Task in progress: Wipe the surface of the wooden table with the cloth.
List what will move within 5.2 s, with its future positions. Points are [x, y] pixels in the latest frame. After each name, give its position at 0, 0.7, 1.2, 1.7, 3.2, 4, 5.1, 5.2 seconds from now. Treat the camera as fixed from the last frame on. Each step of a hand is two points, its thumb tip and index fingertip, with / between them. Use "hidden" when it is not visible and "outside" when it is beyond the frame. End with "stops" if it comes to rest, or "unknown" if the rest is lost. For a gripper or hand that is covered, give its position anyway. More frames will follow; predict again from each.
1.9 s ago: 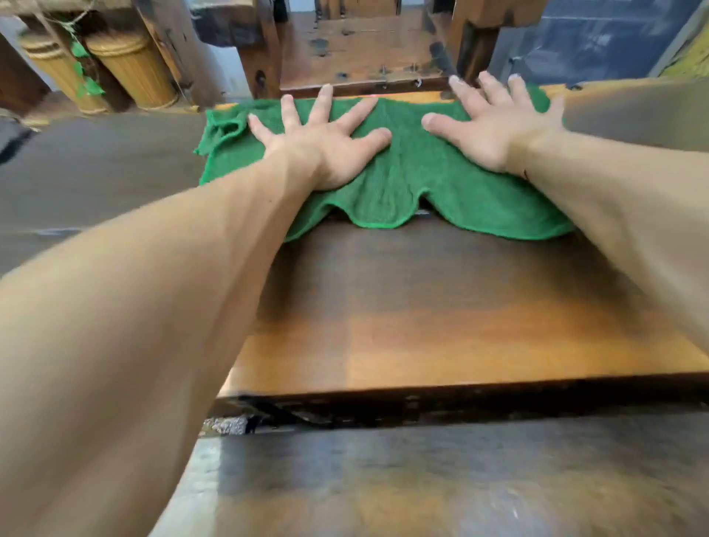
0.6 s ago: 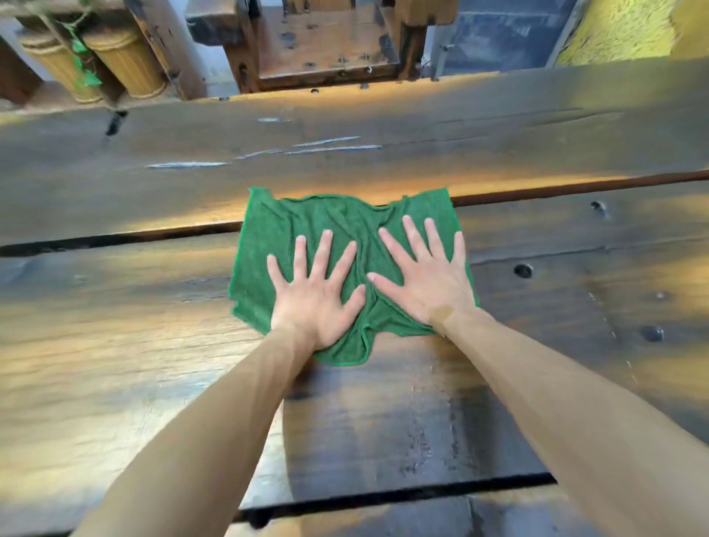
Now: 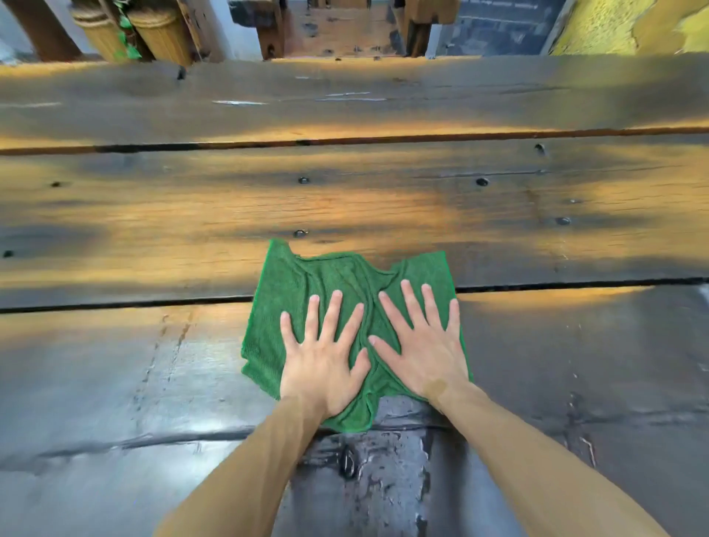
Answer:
green cloth: [360, 332] [379, 536] [412, 487] [425, 271] hidden [463, 204] [539, 526] [554, 532]
left hand: [364, 352]/[356, 309] outside [406, 524]/[394, 446] [428, 256]/[416, 221] unknown
right hand: [375, 336]/[386, 291] outside/[449, 518] [445, 490]/[466, 423] [454, 236]/[477, 208] unknown

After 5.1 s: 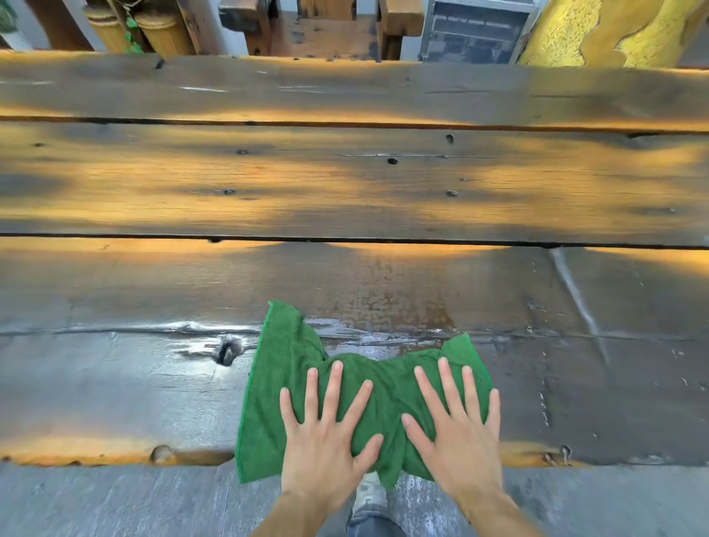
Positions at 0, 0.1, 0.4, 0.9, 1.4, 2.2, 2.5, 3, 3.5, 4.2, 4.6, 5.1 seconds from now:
green cloth: [368, 407] [379, 413] [393, 410] [416, 306] [419, 193] [409, 106] [414, 75] [419, 100] [435, 166] [441, 248] [466, 360] [488, 409]
left hand: [377, 443]/[363, 391] [382, 451]/[368, 398] [398, 434]/[383, 378] [424, 299]/[408, 272] [427, 175]/[415, 152] [414, 83]/[407, 70] [413, 61]/[406, 46] [419, 90]/[414, 73] [441, 166]/[433, 146] [452, 264]/[438, 235] [471, 399]/[446, 352] [493, 478]/[471, 411]
right hand: [410, 415]/[425, 374] [424, 425]/[439, 381] [434, 408]/[453, 365] [450, 281]/[469, 251] [438, 166]/[452, 148] [427, 81]/[435, 67] [424, 62]/[432, 52] [430, 89]/[438, 75] [448, 167]/[456, 145] [457, 237]/[470, 210] [497, 360]/[512, 314] [528, 440]/[541, 396]

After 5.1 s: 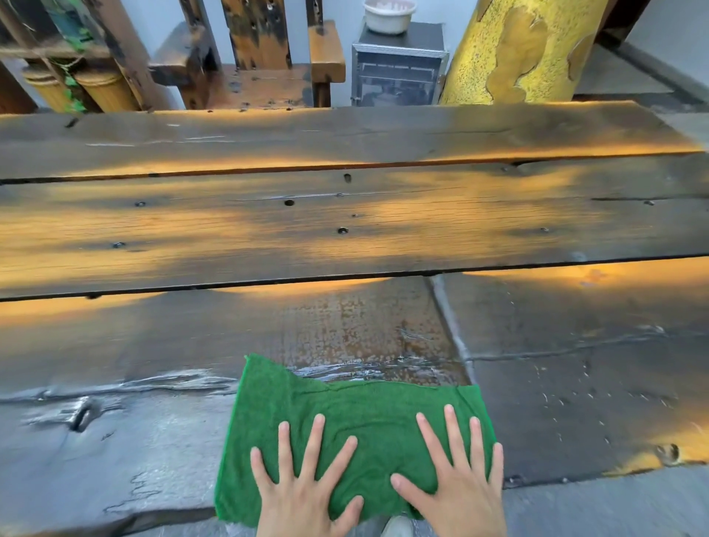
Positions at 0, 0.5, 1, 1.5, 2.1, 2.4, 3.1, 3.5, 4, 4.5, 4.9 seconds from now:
green cloth: [360, 448] [376, 404] [389, 248] [383, 183] [379, 128] [382, 123] [398, 173] [412, 247] [428, 346] [455, 449] [481, 444]
left hand: [358, 523]/[347, 452] [381, 421]/[372, 371] [396, 240]/[383, 218] [388, 165]/[377, 148] [383, 116]/[378, 106] [384, 112]/[380, 103] [404, 171]/[400, 157] [417, 251]/[407, 232] [439, 357]/[421, 326] [474, 495]/[452, 444] [499, 469]/[468, 415]
right hand: [390, 478]/[417, 427] [402, 382]/[425, 349] [403, 226]/[422, 205] [393, 157]/[405, 143] [388, 112]/[395, 103] [389, 110]/[395, 101] [412, 161]/[412, 149] [426, 241]/[428, 222] [447, 339]/[447, 307] [494, 461]/[494, 417] [504, 427]/[518, 385]

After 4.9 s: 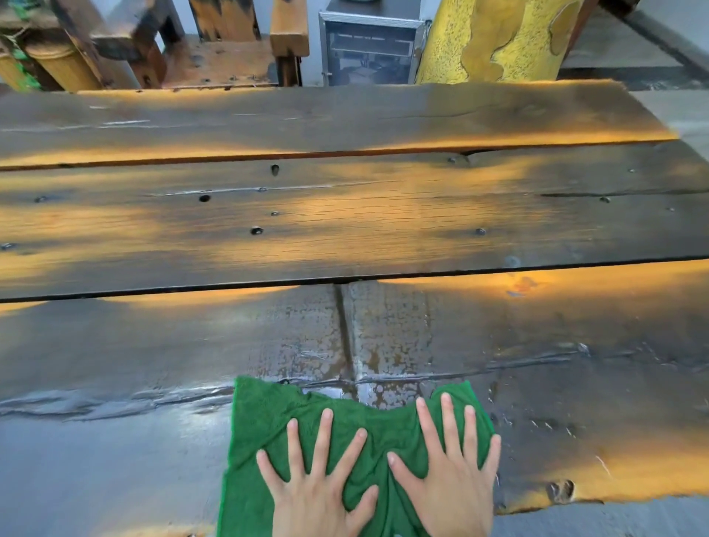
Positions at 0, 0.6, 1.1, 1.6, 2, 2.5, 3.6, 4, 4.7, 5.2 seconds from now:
green cloth: [363, 474] [391, 307] [389, 184] [384, 127] [387, 102] [397, 138] [441, 365] [468, 459] [487, 384] [474, 239]
left hand: [375, 503]/[359, 439] [399, 291]/[383, 270] [396, 170]/[383, 150] [391, 107]/[383, 94] [389, 89]/[386, 79] [401, 130]/[402, 114] [445, 375]/[428, 337] [485, 499]/[462, 443] [501, 379]/[477, 340] [481, 224]/[464, 203]
right hand: [387, 457]/[418, 408] [410, 259]/[437, 234] [404, 156]/[420, 140] [398, 102]/[408, 89] [395, 88]/[404, 76] [408, 127]/[415, 110] [457, 352]/[459, 311] [509, 472]/[510, 416] [512, 367]/[518, 330] [492, 213]/[505, 189]

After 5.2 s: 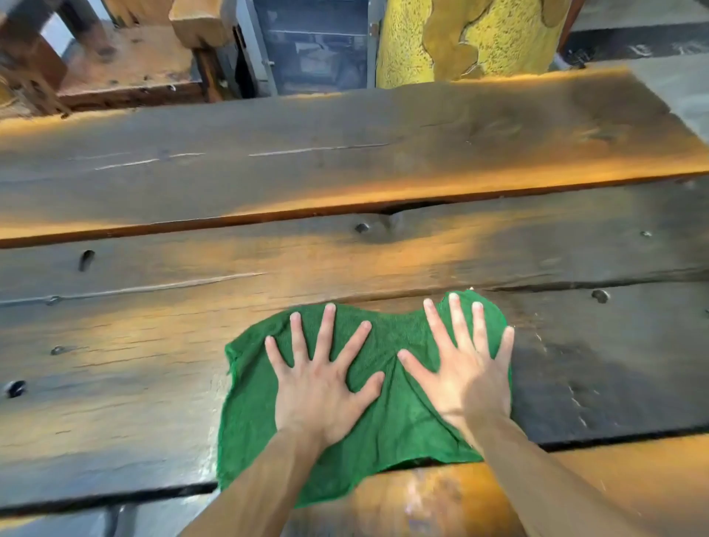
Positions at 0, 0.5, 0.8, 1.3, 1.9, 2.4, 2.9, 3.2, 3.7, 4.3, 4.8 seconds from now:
green cloth: [371, 393] [370, 213] [368, 161] [372, 118] [382, 213] [395, 350] outside outside outside outside [480, 297]
left hand: [382, 367]/[366, 317] [372, 185]/[359, 154] [370, 131]/[360, 109] [372, 101]/[366, 83] [393, 204]/[381, 170] [420, 365]/[399, 311] outside outside outside [535, 496]/[515, 435] [488, 257]/[472, 223]
right hand: [404, 342]/[431, 292] [389, 178]/[403, 144] [384, 127]/[399, 103] [385, 98]/[399, 78] [402, 196]/[414, 162] [429, 351]/[437, 300] outside outside outside [555, 481]/[566, 420] [500, 244]/[515, 208]

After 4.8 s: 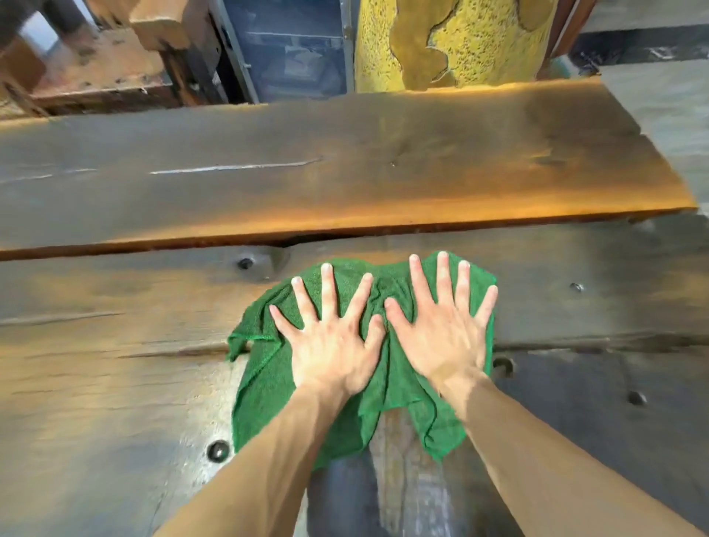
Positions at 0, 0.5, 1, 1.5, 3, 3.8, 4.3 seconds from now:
green cloth: [366, 352] [374, 185] [388, 110] [394, 177] outside outside [524, 381]
left hand: [378, 306]/[365, 264] [377, 156]/[367, 131] [393, 100]/[385, 85] [404, 158]/[402, 130] outside outside [542, 352]/[515, 293]
right hand: [395, 290]/[420, 246] [393, 146]/[408, 120] [402, 93]/[409, 80] [419, 153]/[423, 126] outside outside [565, 322]/[588, 269]

